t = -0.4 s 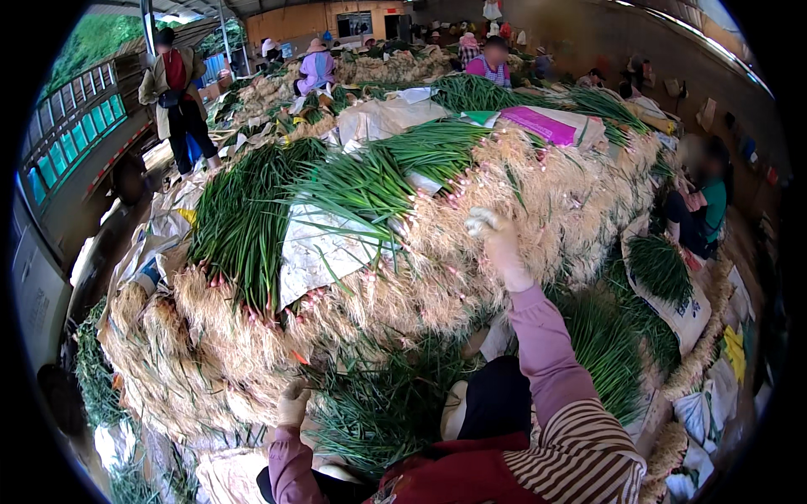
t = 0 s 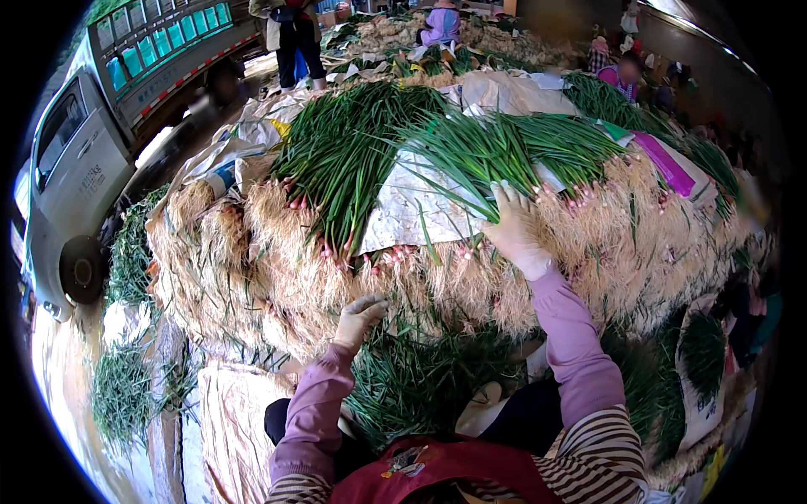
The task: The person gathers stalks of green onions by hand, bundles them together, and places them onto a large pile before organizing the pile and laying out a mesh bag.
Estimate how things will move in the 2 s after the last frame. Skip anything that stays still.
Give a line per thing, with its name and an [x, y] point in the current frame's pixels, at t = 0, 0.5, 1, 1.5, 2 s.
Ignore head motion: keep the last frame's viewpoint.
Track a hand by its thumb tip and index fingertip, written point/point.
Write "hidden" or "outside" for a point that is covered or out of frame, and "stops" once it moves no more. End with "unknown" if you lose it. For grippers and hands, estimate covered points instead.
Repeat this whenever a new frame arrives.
white woven sack: [414, 209] [427, 195] [427, 157] [423, 190] [412, 189]
bunch of green onions: [472, 156] [473, 145] [480, 135] [477, 143] [469, 145]
left hand: [383, 303]/[385, 293] [391, 221]/[404, 225] [421, 165]/[428, 173] [396, 219]/[394, 222] [461, 209]/[463, 208]
right hand: [488, 220]/[503, 182] [501, 194]/[511, 158] [503, 191]/[512, 155] [501, 191]/[510, 160] [505, 198]/[508, 162]

